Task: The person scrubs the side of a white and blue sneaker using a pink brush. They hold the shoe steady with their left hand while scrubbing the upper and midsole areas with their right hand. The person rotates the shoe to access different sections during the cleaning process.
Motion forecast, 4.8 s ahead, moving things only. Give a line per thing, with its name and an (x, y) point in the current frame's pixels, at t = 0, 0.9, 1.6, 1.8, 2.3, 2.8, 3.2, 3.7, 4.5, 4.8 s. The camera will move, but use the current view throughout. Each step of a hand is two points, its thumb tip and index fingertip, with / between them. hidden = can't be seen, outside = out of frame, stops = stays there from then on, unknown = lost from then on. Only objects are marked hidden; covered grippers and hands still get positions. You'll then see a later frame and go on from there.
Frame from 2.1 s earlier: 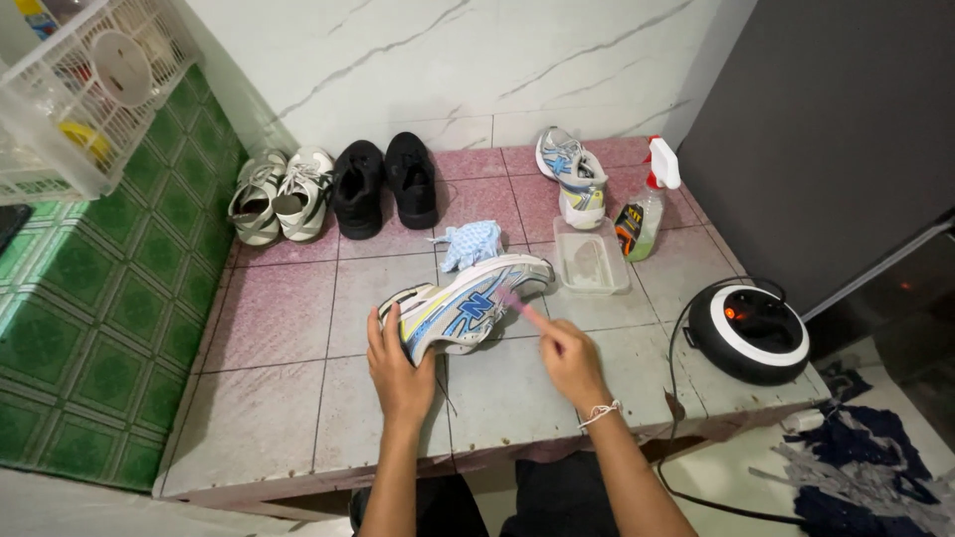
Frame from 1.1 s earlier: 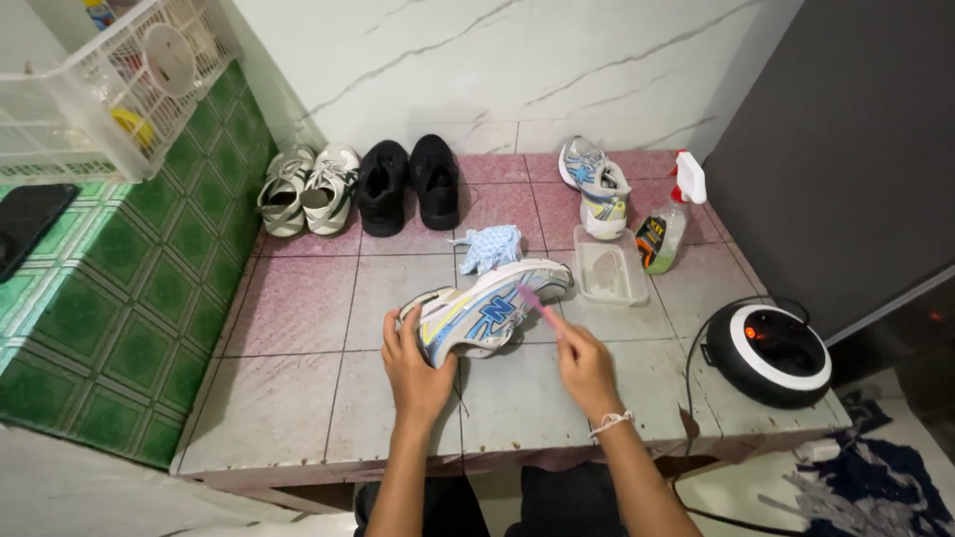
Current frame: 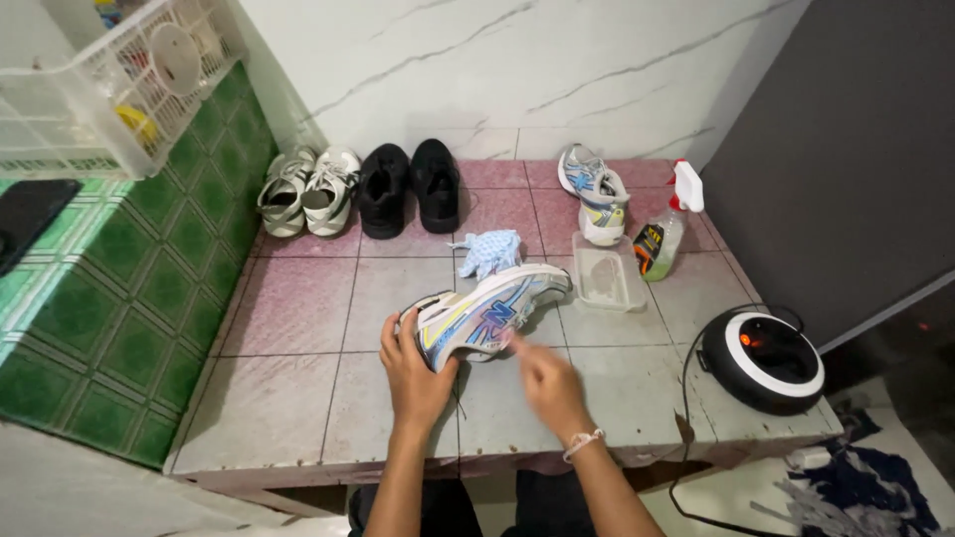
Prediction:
pink brush: (510, 339) (487, 349) (506, 345) (496, 348) (519, 346) (626, 292) (497, 347) (505, 357) (637, 297) (536, 328)
right hand: (525, 360)/(507, 343) (514, 372)/(495, 352) (522, 365)/(506, 343) (521, 374)/(500, 342) (545, 377)/(523, 345) (631, 332)/(629, 295) (526, 378)/(502, 353) (529, 380)/(507, 364) (645, 328)/(640, 294) (562, 360)/(545, 328)

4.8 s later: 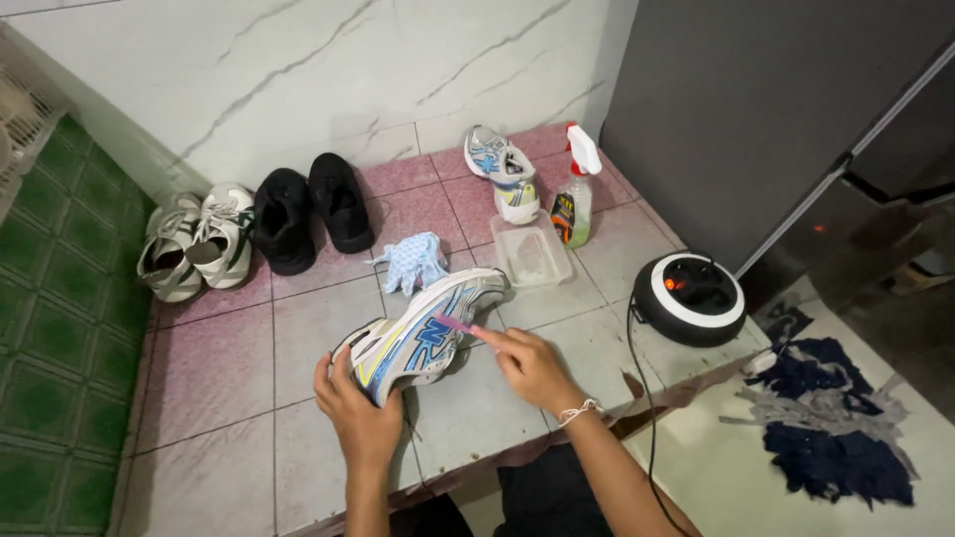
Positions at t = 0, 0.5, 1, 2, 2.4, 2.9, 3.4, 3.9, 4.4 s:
pink brush: (467, 328) (499, 311) (491, 315) (464, 355) (483, 334) (472, 342) (476, 338) stops
right hand: (501, 352)/(475, 326) (525, 340)/(501, 309) (515, 343)/(499, 321) (502, 371)/(474, 359) (515, 357)/(499, 353) (502, 362)/(474, 344) (505, 358)/(480, 340) stops

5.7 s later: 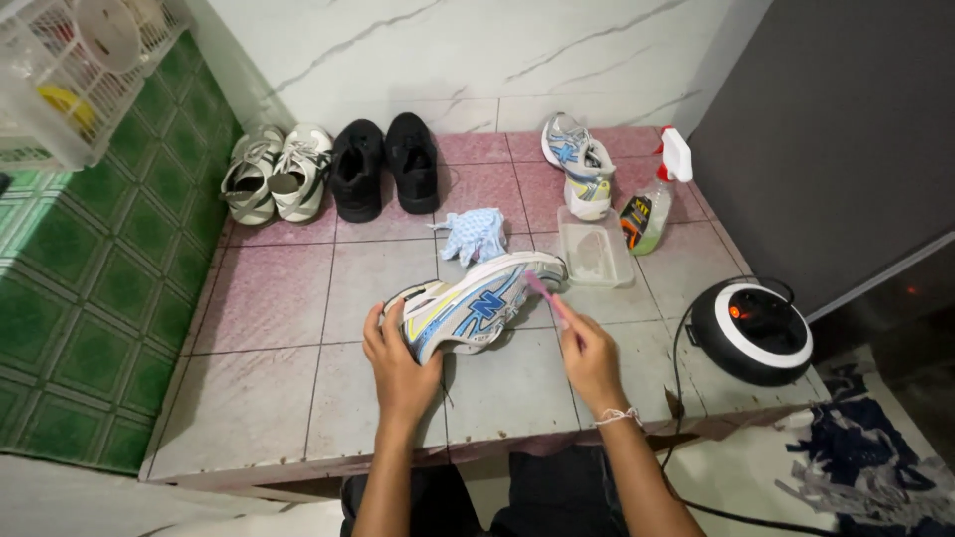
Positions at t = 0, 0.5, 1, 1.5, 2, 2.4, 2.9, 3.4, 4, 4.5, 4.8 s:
pink brush: (546, 295) (538, 313) (522, 325) (539, 314) (542, 303) (484, 329) (488, 332) (475, 345) (516, 313) (520, 305) (507, 318)
right hand: (567, 331)/(556, 303) (555, 344)/(539, 333) (547, 351)/(528, 330) (557, 338)/(541, 322) (560, 334)/(549, 313) (508, 360)/(489, 324) (512, 359)/(493, 327) (506, 369)/(481, 339) (531, 343)/(522, 310) (538, 337)/(524, 306) (522, 346)/(511, 317)

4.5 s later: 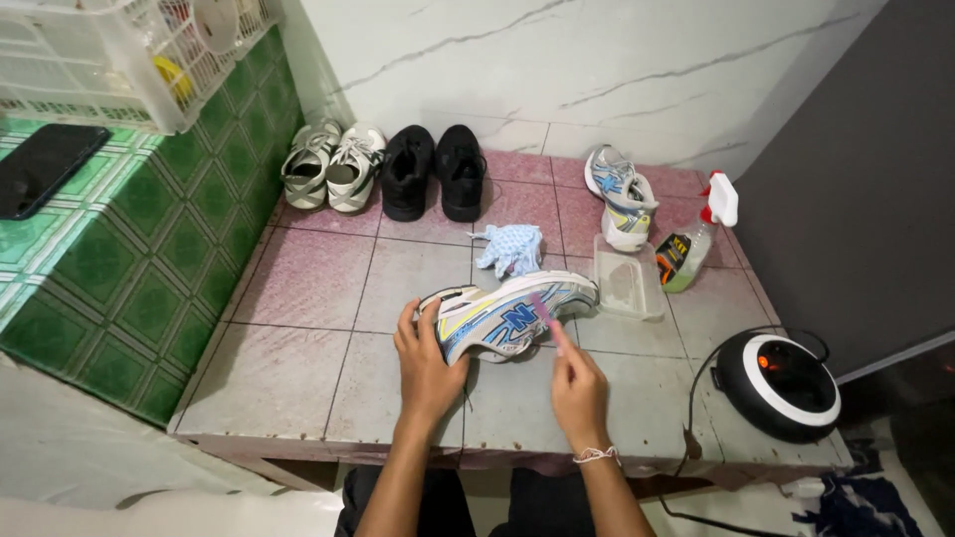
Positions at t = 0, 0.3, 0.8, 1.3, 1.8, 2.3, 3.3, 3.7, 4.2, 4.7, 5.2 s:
pink brush: (551, 322) (535, 333) (517, 349) (507, 352) (501, 353) (502, 354) (515, 354) (516, 347) (499, 350) (494, 359) (496, 362)
right hand: (564, 357)/(555, 323) (547, 363)/(540, 333) (534, 377)/(520, 344) (530, 381)/(512, 348) (527, 383)/(510, 350) (530, 383)/(508, 349) (530, 375)/(535, 401) (534, 376)/(517, 342) (531, 379)/(507, 349) (525, 385)/(501, 358) (527, 385)/(501, 358)

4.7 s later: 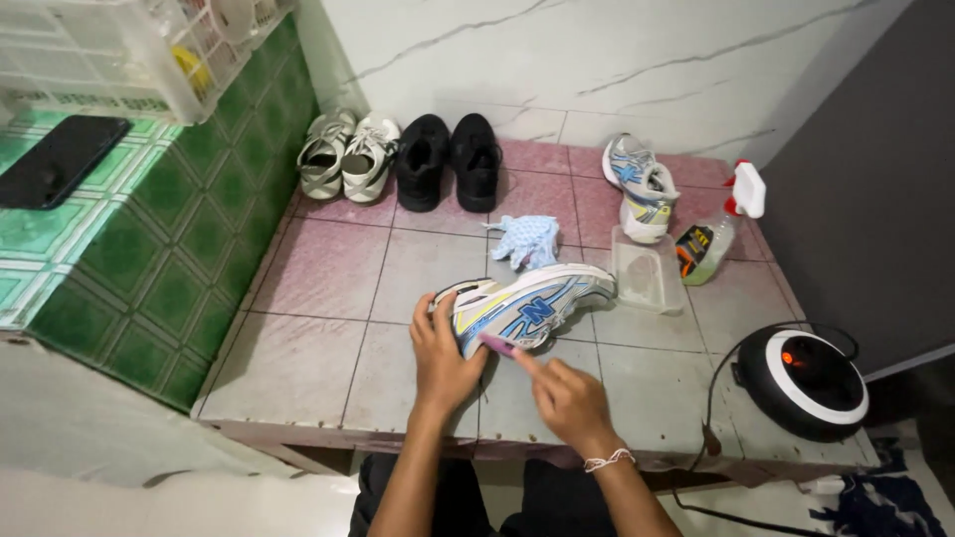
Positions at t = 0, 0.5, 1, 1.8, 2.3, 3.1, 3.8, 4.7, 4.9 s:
pink brush: (510, 351) (512, 354) (522, 338) (543, 327) (559, 317) (551, 324) (547, 326) (526, 339) (516, 348)
left hand: (486, 340)/(453, 297) (485, 356)/(454, 298) (475, 359)/(451, 298) (480, 360)/(452, 295) (477, 362)/(444, 296) (476, 362)/(452, 295) (485, 362)/(453, 299) (500, 355)/(454, 302) (489, 356)/(452, 305)
right hand: (541, 377)/(517, 350) (543, 376)/(517, 349) (550, 366)/(528, 343) (561, 359)/(545, 331) (572, 349)/(562, 323) (565, 355)/(551, 328) (562, 357)/(548, 333) (551, 365)/(532, 344) (542, 375)/(523, 353)

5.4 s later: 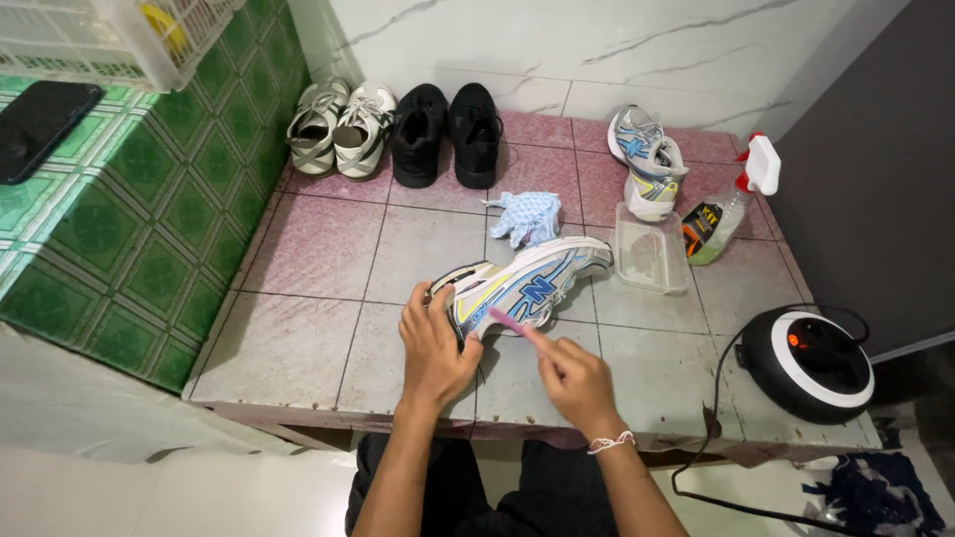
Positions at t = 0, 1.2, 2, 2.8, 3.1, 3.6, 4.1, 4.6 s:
pink brush: (519, 328) (522, 322) (550, 302) (537, 315) (519, 326) (521, 324) (547, 307) (537, 311)
left hand: (473, 338)/(449, 288) (470, 325)/(449, 290) (451, 313)/(450, 320) (493, 341)/(446, 282) (492, 344)/(447, 280) (489, 344)/(446, 280) (478, 344)/(450, 285) (481, 341)/(455, 300)
right hand: (544, 354)/(526, 330) (548, 351)/(529, 327) (565, 339)/(556, 307) (553, 343)/(537, 316) (544, 353)/(526, 330) (544, 353)/(527, 328) (562, 340)/(552, 308) (558, 345)/(546, 315)

